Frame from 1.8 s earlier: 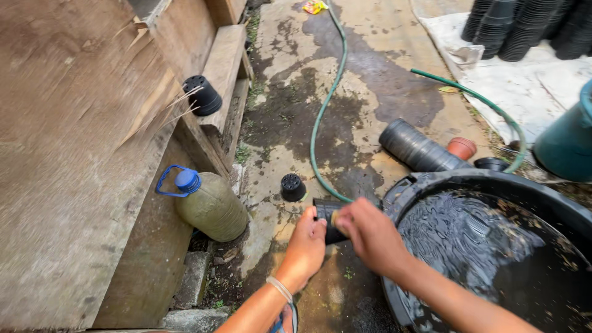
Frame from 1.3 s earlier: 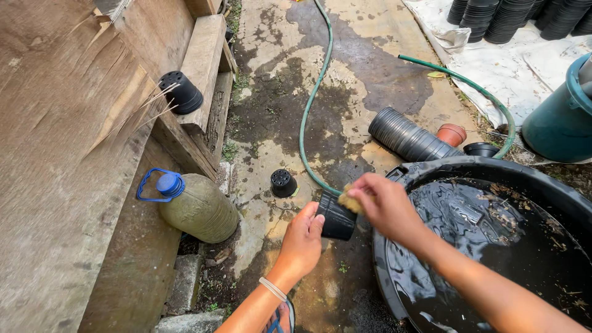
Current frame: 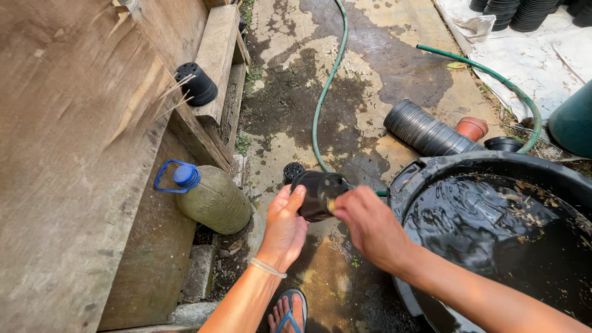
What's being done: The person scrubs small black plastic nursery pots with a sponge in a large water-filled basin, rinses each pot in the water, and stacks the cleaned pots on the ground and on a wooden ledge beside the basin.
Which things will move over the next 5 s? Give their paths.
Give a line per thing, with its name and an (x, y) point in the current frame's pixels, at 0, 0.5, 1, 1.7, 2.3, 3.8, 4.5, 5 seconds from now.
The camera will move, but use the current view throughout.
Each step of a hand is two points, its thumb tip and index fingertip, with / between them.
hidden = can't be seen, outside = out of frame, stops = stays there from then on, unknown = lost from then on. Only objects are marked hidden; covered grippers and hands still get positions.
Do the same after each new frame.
yellow sponge: (332, 205) (328, 211) (335, 198) (336, 209) (343, 191) (359, 180) (334, 198) (361, 185)
small black nursery pot: (319, 195) (318, 195) (326, 197) (317, 195) (322, 200) (329, 202) (319, 204) (330, 201)
left hand: (304, 187)/(312, 182) (302, 185)/(306, 179) (318, 187)/(321, 181) (293, 181)/(295, 174) (305, 186)/(313, 185) (314, 189)/(319, 188) (297, 190)/(307, 191) (306, 184)/(318, 189)
right hand: (339, 211)/(341, 204) (336, 219)/(335, 212) (347, 203)/(346, 195) (341, 215)/(340, 209) (353, 199)/(354, 193) (363, 179)/(366, 173) (341, 202)/(341, 194) (367, 183)/(368, 179)

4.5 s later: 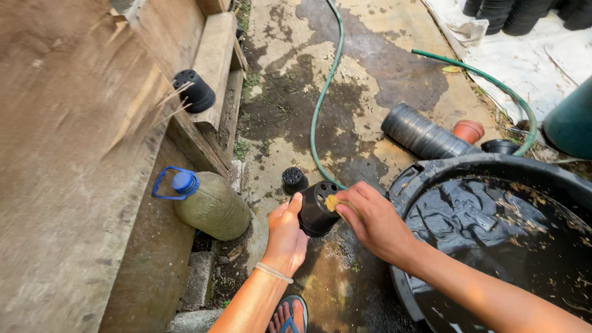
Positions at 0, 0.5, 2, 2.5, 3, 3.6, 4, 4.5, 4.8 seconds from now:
yellow sponge: (333, 203) (360, 190) (485, 228) (440, 224) (464, 230) (449, 241) (470, 239) (482, 251) (477, 259)
small black nursery pot: (318, 209) (330, 205) (444, 209) (420, 212) (417, 227) (440, 253) (442, 246) (440, 243) (437, 239)
left hand: (296, 195)/(306, 196) (305, 189)/(317, 194) (435, 202)/(428, 177) (441, 242)/(412, 190) (432, 256)/(413, 199) (450, 281)/(450, 219) (450, 277)/(446, 216) (445, 272)/(444, 210) (444, 266)/(444, 206)
right hand: (340, 206)/(340, 199) (366, 187)/(367, 183) (490, 217)/(487, 217) (439, 237)/(445, 223) (459, 238)/(464, 229) (464, 255)/(466, 244) (482, 257)/(479, 242) (482, 254)/(487, 245) (481, 268)/(485, 257)

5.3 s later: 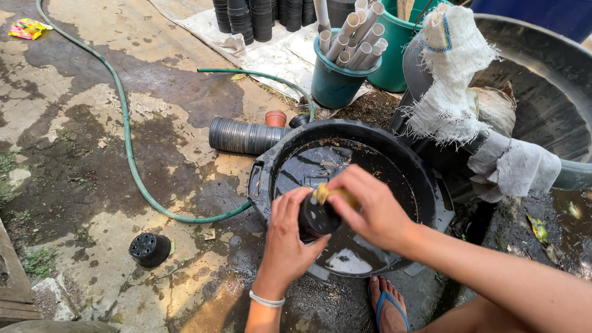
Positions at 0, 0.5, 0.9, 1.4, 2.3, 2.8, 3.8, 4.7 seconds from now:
yellow sponge: (328, 194) (334, 188) (336, 183) (318, 201) (336, 173) (322, 180) (331, 193) (341, 191)
small black nursery pot: (317, 216) (327, 215) (302, 207) (288, 203) (324, 205) (308, 202) (318, 219) (317, 206)
left hand: (329, 234)/(310, 188) (330, 233)/(317, 188) (319, 224)/(290, 182) (301, 204)/(277, 193) (323, 215)/(304, 195) (313, 209)/(292, 188) (287, 213)/(317, 209) (288, 202)/(318, 202)
right hand: (332, 202)/(332, 192) (334, 192)/(336, 183) (340, 183)/(342, 182) (320, 209)/(322, 201) (338, 176)/(342, 173) (330, 184)/(331, 175) (335, 196)/(338, 199) (339, 199)/(342, 192)

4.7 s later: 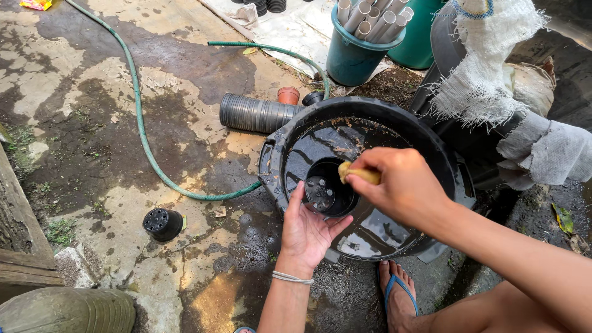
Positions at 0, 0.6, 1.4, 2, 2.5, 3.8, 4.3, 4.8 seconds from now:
yellow sponge: (355, 173) (357, 214) hidden hidden hidden hidden hidden (366, 193)
small black nursery pot: (329, 188) (308, 199) (319, 191) (325, 186) (271, 173) (163, 223) stops
small black nursery pot: hidden hidden hidden hidden hidden hidden (313, 203) (307, 191)
small black nursery pot: (329, 179) (329, 179) (329, 179) (329, 179) (329, 179) (329, 179) (341, 195) (355, 185)
left hand: (299, 182)/(330, 183) (310, 199)/(296, 187) (313, 207)/(290, 205) (336, 196)/(305, 176) (279, 174)/(244, 159) (293, 191)/(286, 177) (315, 197)/(317, 194) (298, 187)/(293, 186)
right hand: (353, 181)/(356, 174) (369, 218)/(363, 212) (356, 209)/(360, 216) (354, 212)/(359, 215) (361, 197)/(369, 208) (361, 210)/(372, 216) (339, 204)/(347, 189) (354, 191)/(356, 183)

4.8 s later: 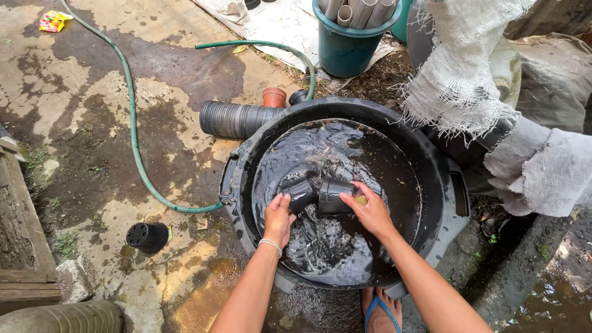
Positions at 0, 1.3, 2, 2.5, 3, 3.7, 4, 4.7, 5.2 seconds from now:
yellow sponge: (360, 199) (365, 204) (287, 199) (299, 205) (303, 205) (284, 217) (301, 232) (296, 216) (293, 219)
small black nursery pot: (299, 196) (310, 210) (295, 224) stops
left hand: (287, 193)/(286, 191) (316, 233)/(295, 195) (308, 234)/(278, 205) stops
right hand: (345, 197)/(350, 187) (366, 205)/(361, 194) (286, 203)/(288, 197) (301, 209)/(303, 203) (305, 206)/(311, 202) (291, 219)/(286, 214) (312, 237)/(302, 233) (306, 222)/(299, 217) (300, 224)/(298, 219)

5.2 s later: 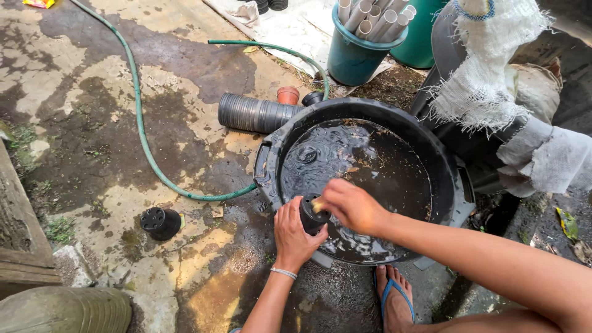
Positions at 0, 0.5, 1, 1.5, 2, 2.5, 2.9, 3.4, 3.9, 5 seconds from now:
yellow sponge: (318, 205) (317, 187) (323, 156) (305, 160) (305, 180) (303, 188) (296, 193) (287, 213) (293, 189) (291, 201)
small black nursery pot: (314, 213) (316, 210) (310, 187) (322, 191) (303, 179) (299, 177) (302, 170) (289, 183) (281, 194) (276, 192)
left hand: (324, 226)/(300, 196) (327, 222)/(304, 186) (289, 185)/(298, 177) (307, 183)/(318, 174) (277, 170)/(294, 167) (284, 181)/(288, 164) (280, 186)/(290, 180) (276, 191)/(286, 181) (275, 192)/(281, 182) (268, 185)/(274, 179)
right hand: (325, 210)/(323, 205) (318, 184)/(319, 186) (323, 156)/(322, 157) (311, 162)/(307, 158) (315, 187)/(310, 181) (318, 197)/(309, 190) (305, 203)/(303, 195) (296, 220)/(296, 213) (296, 206)/(296, 196) (299, 199)/(300, 190)

